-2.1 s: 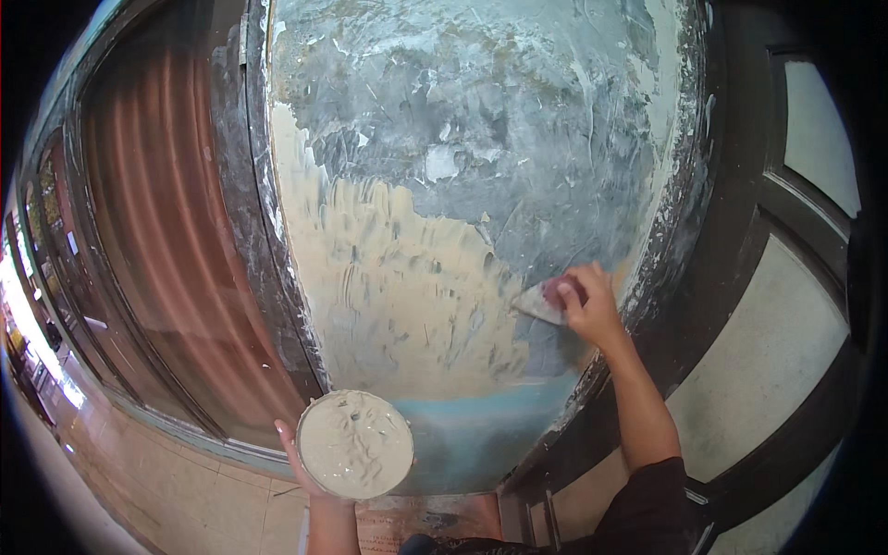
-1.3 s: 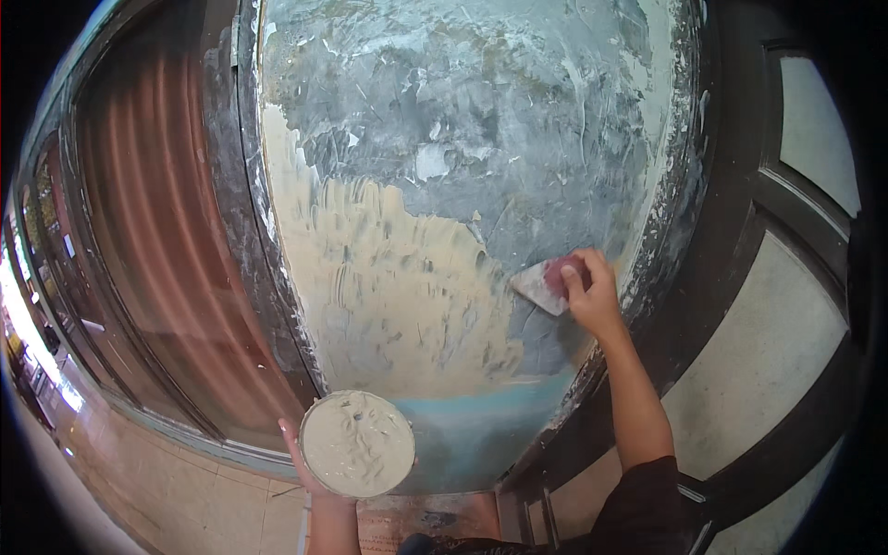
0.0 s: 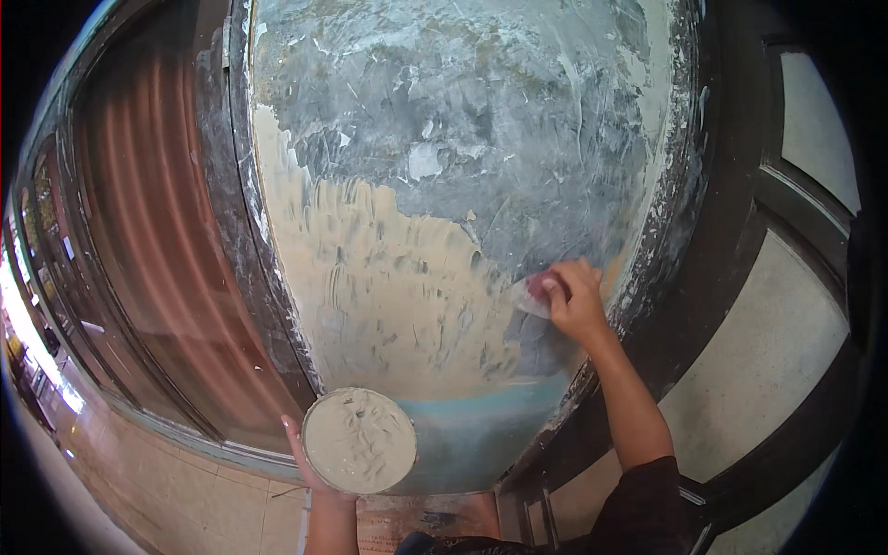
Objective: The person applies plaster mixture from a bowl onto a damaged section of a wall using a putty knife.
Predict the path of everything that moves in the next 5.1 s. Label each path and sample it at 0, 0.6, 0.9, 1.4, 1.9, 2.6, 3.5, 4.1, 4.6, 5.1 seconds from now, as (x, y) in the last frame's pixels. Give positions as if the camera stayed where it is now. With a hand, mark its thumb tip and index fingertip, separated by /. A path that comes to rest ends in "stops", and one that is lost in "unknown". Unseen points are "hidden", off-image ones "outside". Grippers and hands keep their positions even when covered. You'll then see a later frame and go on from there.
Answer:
round bowl of beige plaster: hidden (411, 442) (425, 444) (407, 424) (409, 420) (413, 423) (392, 405) (323, 388) (287, 396) (268, 407)
red plaster-smeared putty knife: (540, 293) (499, 384) (513, 387) (491, 369) (481, 381) (476, 376) (465, 216) (315, 85) (305, 77) (317, 67)
right hand: (545, 285)/(547, 277) (493, 352)/(486, 349) (503, 363)/(501, 359) (516, 410)/(492, 398) (502, 431)/(475, 424) (494, 424)/(471, 415) (487, 192)/(489, 173) (300, 57)/(321, 40) (297, 50)/(319, 33) (309, 33)/(331, 24)

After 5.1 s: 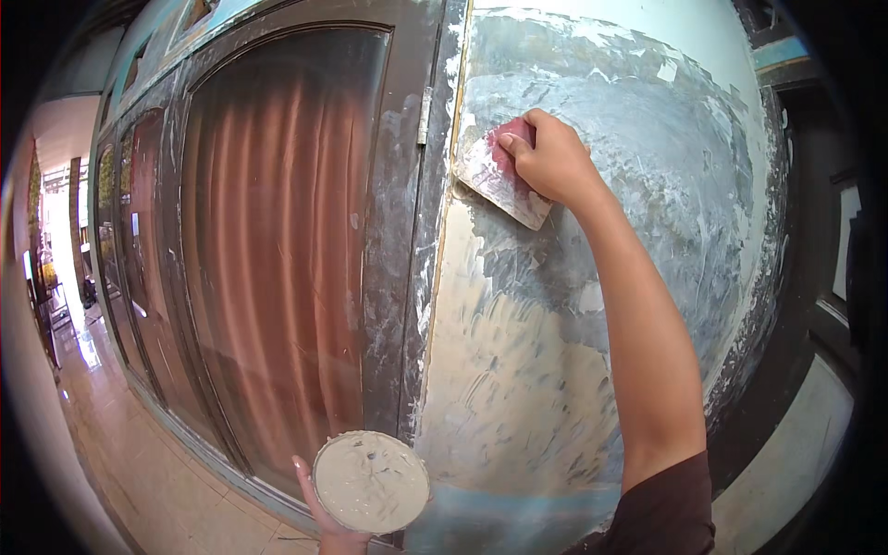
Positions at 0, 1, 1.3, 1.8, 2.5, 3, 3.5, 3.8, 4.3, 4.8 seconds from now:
round bowl of beige plaster: (370, 481) (372, 483) (361, 489) (342, 495) (341, 494) (338, 493) (328, 494) (329, 493) (340, 493) (360, 489)
red plaster-smeared putty knife: (501, 175) (504, 179) (491, 193) (489, 203) (500, 209) (486, 206) (489, 201) (520, 163) (532, 168) (463, 365)
left hand: (291, 461)/(335, 439) (298, 459)/(343, 439) (288, 467)/(330, 447) (267, 477)/(306, 456) (264, 475)/(305, 452) (263, 475)/(303, 451) (255, 477)/(292, 453) (255, 475)/(296, 454) (263, 475)/(305, 450) (279, 460)/(332, 436)
right hand: (502, 138)/(517, 134) (499, 154)/(516, 145) (494, 162)/(510, 152) (491, 173)/(506, 166) (502, 180)/(518, 173) (493, 168)/(508, 162) (488, 171)/(499, 158) (519, 134)/(534, 132) (538, 136)/(553, 136) (453, 325)/(464, 310)

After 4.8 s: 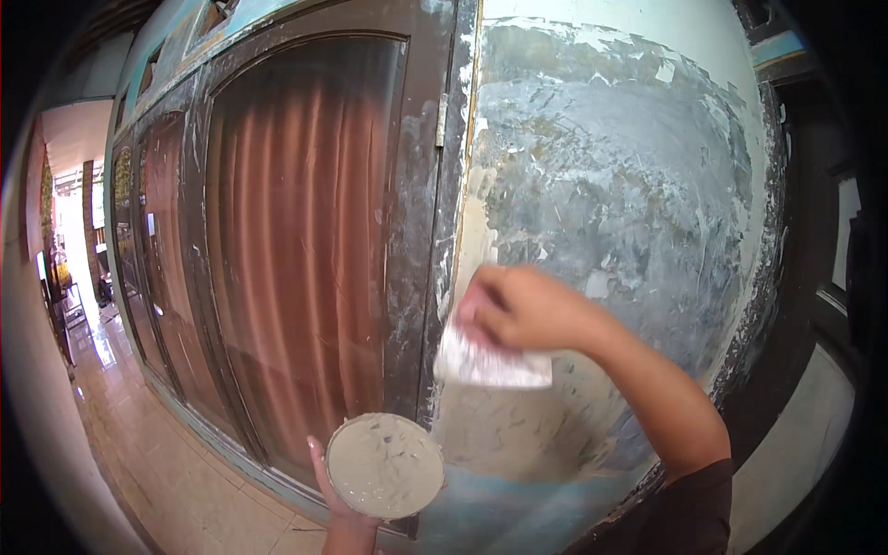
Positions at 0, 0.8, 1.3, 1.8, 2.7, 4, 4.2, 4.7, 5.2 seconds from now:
round bowl of beige plaster: (384, 466) (400, 446) (431, 450) (431, 441) (389, 445) (372, 451) (393, 446) (453, 441) (486, 444)
red plaster-smeared putty knife: (486, 345) (480, 398) (489, 399) (490, 388) (523, 197) (501, 242) (488, 382) (552, 426) (571, 423)
left hand: (308, 438)/(361, 414) (316, 409)/(372, 386) (346, 408)/(417, 391) (352, 401)/(415, 383) (307, 418)/(360, 391) (288, 427)/(337, 400) (308, 418)/(365, 391) (369, 408)/(442, 383) (402, 411)/(484, 390)
right hand: (477, 309)/(487, 296) (495, 448)/(484, 428) (505, 447)/(489, 426) (518, 408)/(507, 392) (532, 173)/(541, 160) (523, 240)/(516, 235) (504, 418)/(502, 403) (562, 470)/(552, 454) (591, 456)/(580, 443)

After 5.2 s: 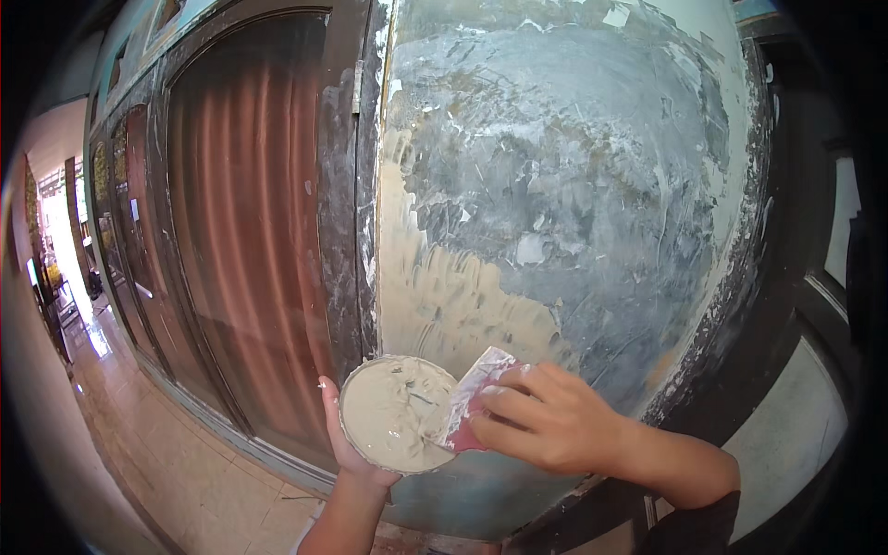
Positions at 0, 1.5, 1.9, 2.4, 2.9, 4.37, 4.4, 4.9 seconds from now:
round bowl of beige plaster: (402, 413) (304, 348) (305, 346) (301, 350) stops
red plaster-smeared putty knife: (473, 400) (458, 157) (463, 154) (450, 162) (446, 166) (437, 168) (437, 165) (458, 180)
left hand: (322, 378)/(398, 358) (247, 320)/(290, 299) (249, 317)/(290, 297) (246, 323)/(283, 301) stops
right hand: (498, 437)/(479, 423) (454, 137)/(467, 120) (457, 132)/(474, 113) (449, 135)/(467, 117) (445, 141)/(463, 118) (438, 136)/(462, 119) (437, 133)/(460, 116) (456, 152)/(477, 134)

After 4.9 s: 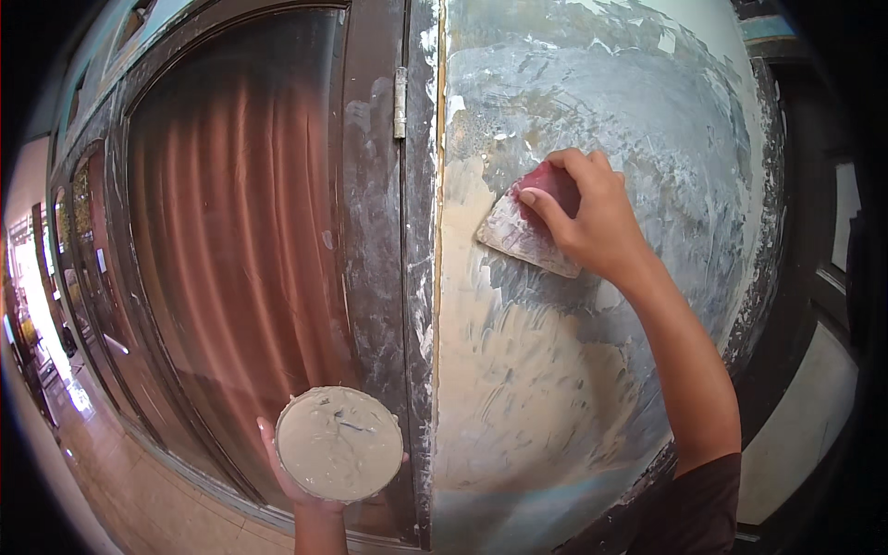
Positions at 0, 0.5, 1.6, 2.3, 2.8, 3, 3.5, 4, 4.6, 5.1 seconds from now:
round bowl of beige plaster: (340, 444) (341, 447) (341, 445) (330, 446) (326, 446) (329, 445) (342, 446) (392, 459) (485, 485) (526, 491)
red plaster-smeared putty knife: (531, 222) (522, 227) (534, 184) (523, 185) (536, 186) (530, 228) (558, 180) (507, 351) (592, 394) (641, 427)
left hand: (262, 419)/(309, 388) (260, 426)/(312, 394) (262, 423)/(312, 391) (252, 425)/(295, 390) (251, 424)/(297, 392) (251, 426)/(290, 391) (262, 424)/(313, 391) (304, 434)/(365, 400) (384, 464)/(488, 418) (425, 476)/(507, 435)
right hand: (530, 190)/(548, 168) (520, 192)/(538, 168) (530, 147)/(551, 132) (526, 140)/(550, 133) (537, 144)/(560, 136) (529, 196)/(546, 176) (560, 139)/(579, 133) (500, 324)/(505, 284) (583, 374)/(588, 354) (646, 470)/(645, 464)

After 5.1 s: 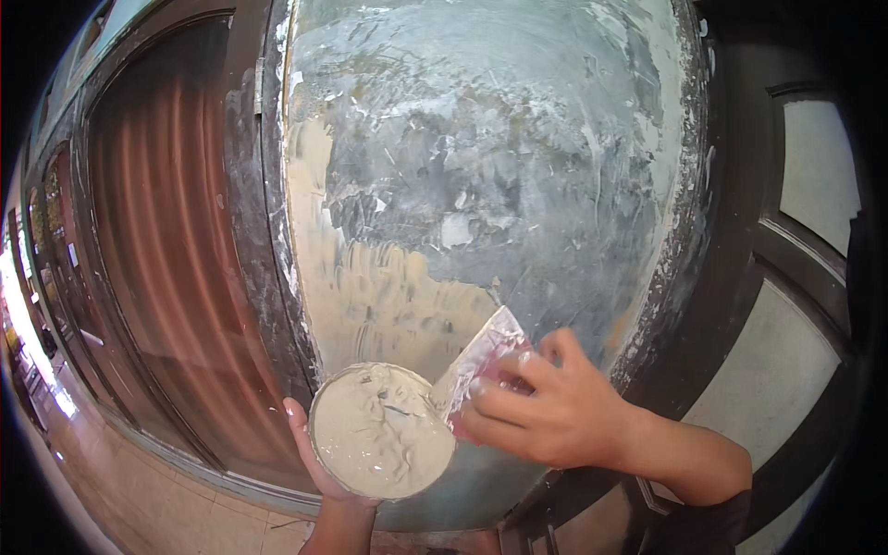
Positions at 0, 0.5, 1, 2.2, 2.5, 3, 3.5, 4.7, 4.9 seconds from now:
round bowl of beige plaster: (382, 430) (405, 441) (418, 448) (370, 428) (362, 425) (303, 408) (278, 404) (272, 394) (282, 395)
red plaster-smeared putty knife: (481, 370) (508, 380) (499, 374) (412, 340) (379, 344) (388, 204) (380, 187) (382, 192) (402, 178)
left hand: (284, 403)/(359, 371) (296, 411)/(376, 377) (308, 417)/(392, 383) (280, 392)/(353, 373) (285, 377)/(355, 367) (229, 378)/(280, 353) (209, 374)/(246, 350) (208, 367)/(245, 342) (212, 368)/(250, 343)
right hand: (493, 421)/(488, 413) (521, 447)/(516, 430) (513, 435)/(510, 421) (419, 396)/(410, 384) (388, 394)/(380, 378) (407, 181)/(413, 160) (390, 162)/(397, 146) (393, 169)/(400, 145) (409, 153)/(421, 133)

